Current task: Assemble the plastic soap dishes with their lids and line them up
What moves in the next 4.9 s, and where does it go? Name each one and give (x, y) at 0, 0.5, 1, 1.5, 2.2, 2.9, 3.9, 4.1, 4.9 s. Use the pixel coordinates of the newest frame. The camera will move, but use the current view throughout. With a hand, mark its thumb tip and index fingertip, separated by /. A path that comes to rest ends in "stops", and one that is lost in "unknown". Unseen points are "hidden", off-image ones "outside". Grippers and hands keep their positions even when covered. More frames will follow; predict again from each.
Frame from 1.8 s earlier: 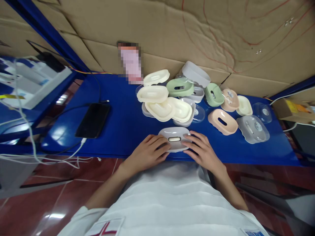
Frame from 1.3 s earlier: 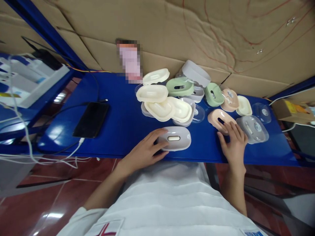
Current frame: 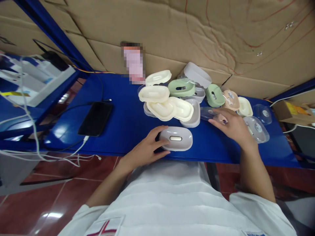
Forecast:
gray slotted soap dish: (176, 138) (179, 143) (176, 142) (178, 146) (277, 142) stops
clear lid with sticker: (213, 115) (184, 140) (178, 141) (179, 144) (279, 140) stops
gray slotted soap dish: (192, 116) (192, 116) (192, 116) (192, 116) (192, 116) (192, 118) (185, 146) (187, 147) (178, 136)
cream soap dish base: (182, 109) (182, 109) (182, 109) (182, 109) (182, 109) (182, 109) (178, 135) (180, 138) (175, 148)
left hand: (167, 151)/(170, 145) (170, 155)/(171, 130) (170, 154)/(172, 133) (169, 158)/(173, 136) (168, 150)/(173, 141) (167, 148)/(172, 139) (166, 144)/(174, 133) (166, 145)/(175, 136) (168, 148)/(173, 139)
right hand: (210, 121)/(211, 110) (190, 153)/(191, 139) (180, 156)/(176, 143) (181, 159)/(176, 145) (264, 143)/(284, 139) (189, 141)/(185, 129) (193, 153)/(184, 147) (199, 152)/(195, 140) (185, 150)/(178, 144)

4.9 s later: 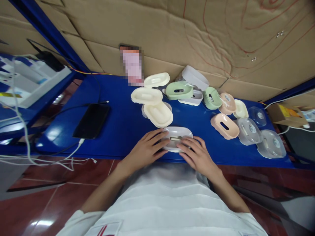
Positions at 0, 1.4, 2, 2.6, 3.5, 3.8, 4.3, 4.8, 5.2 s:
gray slotted soap dish: (176, 139) (179, 142) (176, 141) (182, 142) (205, 155) (230, 140) (230, 133) stops
clear lid with sticker: (228, 102) (183, 139) (177, 141) (182, 141) (202, 154) (226, 137) (228, 131) stops
peach slotted soap dish: (224, 126) (224, 126) (224, 126) (225, 124) (191, 123) stops
cream soap dish base: (241, 109) (241, 109) (241, 109) (241, 109) (241, 109) (241, 109) (240, 109) (227, 117) (209, 127)
left hand: (166, 151)/(172, 142) (167, 154)/(168, 129) (167, 154)/(169, 135) (166, 156)/(169, 141) (165, 152)/(172, 138) (166, 151)/(172, 141) (165, 151)/(171, 145) (165, 151)/(170, 146) (166, 155)/(171, 140)
right hand: (183, 152)/(176, 146) (191, 154)/(189, 137) (181, 156)/(178, 140) (211, 134)/(217, 121) (206, 169)/(205, 153) (221, 149)/(230, 137) (252, 98)/(250, 109) unknown

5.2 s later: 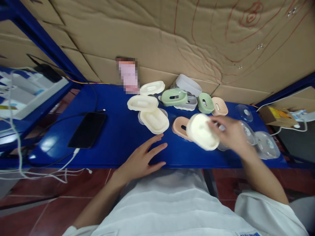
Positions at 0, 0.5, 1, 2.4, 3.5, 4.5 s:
peach slotted soap dish: (182, 128) (182, 128) (182, 128) (173, 147) stops
cream soap dish base: (203, 132) (173, 152) (172, 151) (171, 160) hidden hidden
clear lid with sticker: (245, 113) (243, 106) (242, 103) (194, 119) (188, 129) (175, 146)
left hand: (163, 161)/(168, 146) (165, 163)/(166, 155) (164, 160)/(166, 152) stops
right hand: (210, 123)/(208, 119) (226, 104)/(229, 101) (233, 107)/(245, 100) (177, 164)/(171, 153) (192, 142)/(191, 128) (231, 144)/(243, 132)

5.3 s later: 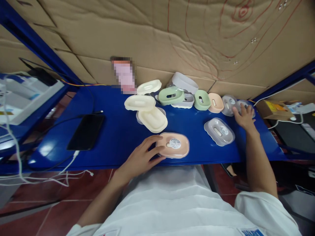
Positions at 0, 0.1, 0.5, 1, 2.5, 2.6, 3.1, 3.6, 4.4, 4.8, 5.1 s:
gray slotted soap dish: (245, 109) (249, 114) stops
clear lid with sticker: (246, 106) (250, 111) stops
gray slotted soap dish: (220, 132) (220, 132) (227, 127) (238, 102) stops
clear lid with sticker: (221, 130) (221, 130) (228, 125) (239, 99) stops
peach slotted soap dish: (173, 145) (173, 146) (173, 146) (173, 145) (239, 128) stops
clear lid with sticker: (174, 143) (174, 145) (175, 144) (175, 144) (241, 125) stops
cream soap dish base: hidden hidden hidden hidden (179, 128) (185, 126) (186, 126) (180, 138) (180, 144) hidden hidden
green slotted soap dish: (202, 100) (202, 100) (202, 100) (202, 100) (202, 100) (202, 100) (202, 102) (194, 122) (180, 134) stops
left hand: (164, 156)/(165, 151) (163, 157)/(165, 150) (164, 156)/(165, 150) (163, 156)/(165, 150) (181, 142)/(185, 137) (174, 133)/(177, 128) (169, 133)/(173, 128) (172, 146)/(177, 146) (174, 146)/(175, 142) (127, 89)/(119, 77) (129, 94)/(122, 83)
right hand: (234, 108)/(243, 105) (234, 113)/(239, 106) (224, 132)/(232, 120) (213, 116)/(220, 101) (187, 142)/(182, 132) (191, 129)/(186, 123) (202, 108)/(201, 104) (202, 135)/(197, 129) (190, 142)/(185, 137) (197, 113)/(198, 105) (198, 113)/(199, 104)

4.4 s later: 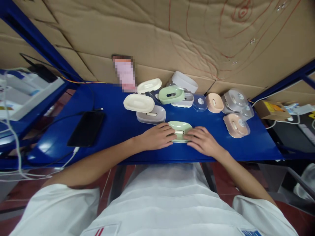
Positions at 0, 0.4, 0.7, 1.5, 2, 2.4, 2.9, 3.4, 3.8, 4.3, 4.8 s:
green slotted soap dish: (179, 132) (178, 131) (178, 131) (178, 131) (177, 127) (176, 128) (179, 124) (212, 102) (200, 102) (200, 106) (200, 106)
clear lid with sticker: (200, 102) (200, 102) (200, 102) (200, 109) (197, 118) (177, 124) (182, 121) (213, 100) (202, 100) (201, 103) (201, 103)
gray slotted soap dish: (152, 115) (152, 115) (152, 115) (152, 115) (152, 115) (152, 115) (152, 115) (156, 116) (158, 117) (164, 120) (167, 121)
left hand: (173, 143)/(174, 139) (126, 86)/(119, 74) (129, 91)/(121, 81) (168, 134)/(170, 126) (169, 136)/(171, 129) (168, 136)/(171, 126) (168, 132)/(170, 122) (162, 125)/(161, 120) (162, 127)/(163, 122) (163, 129)/(170, 125) (167, 128)/(171, 123)
right hand: (189, 139)/(184, 134) (196, 111)/(197, 103) (197, 111)/(199, 102) (197, 118)/(198, 113) (199, 125)/(200, 116) (181, 137)/(175, 126) (183, 133)/(179, 121) (208, 104)/(214, 97) (197, 107)/(202, 97) (210, 110)/(211, 108) (220, 105)/(219, 100)

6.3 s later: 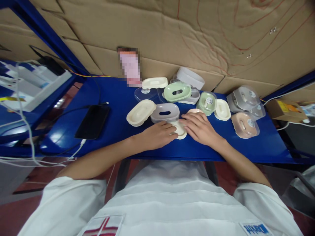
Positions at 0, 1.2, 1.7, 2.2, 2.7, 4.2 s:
peach slotted soap dish: (195, 114) (196, 117) (194, 116) (171, 130) (172, 128) (174, 127)
cream soap dish base: (176, 130) (165, 132) (167, 134) (167, 134) (167, 137) (172, 137)
cream soap dish base: (141, 113) (161, 102) (148, 101) (140, 100) (143, 105) (143, 105)
clear lid with sticker: (145, 93) (145, 93) (145, 93) hidden hidden (173, 76)
left hand: (172, 138)/(174, 137) (155, 114)/(161, 108) (149, 111)/(154, 106) (148, 113)/(155, 109) (163, 118)/(168, 116) (159, 83)/(156, 76)
right hand: (184, 130)/(178, 123) (178, 141)/(175, 131) (188, 123)/(190, 116) (174, 143)/(167, 137) (175, 140)/(168, 133) (203, 91)/(204, 78)

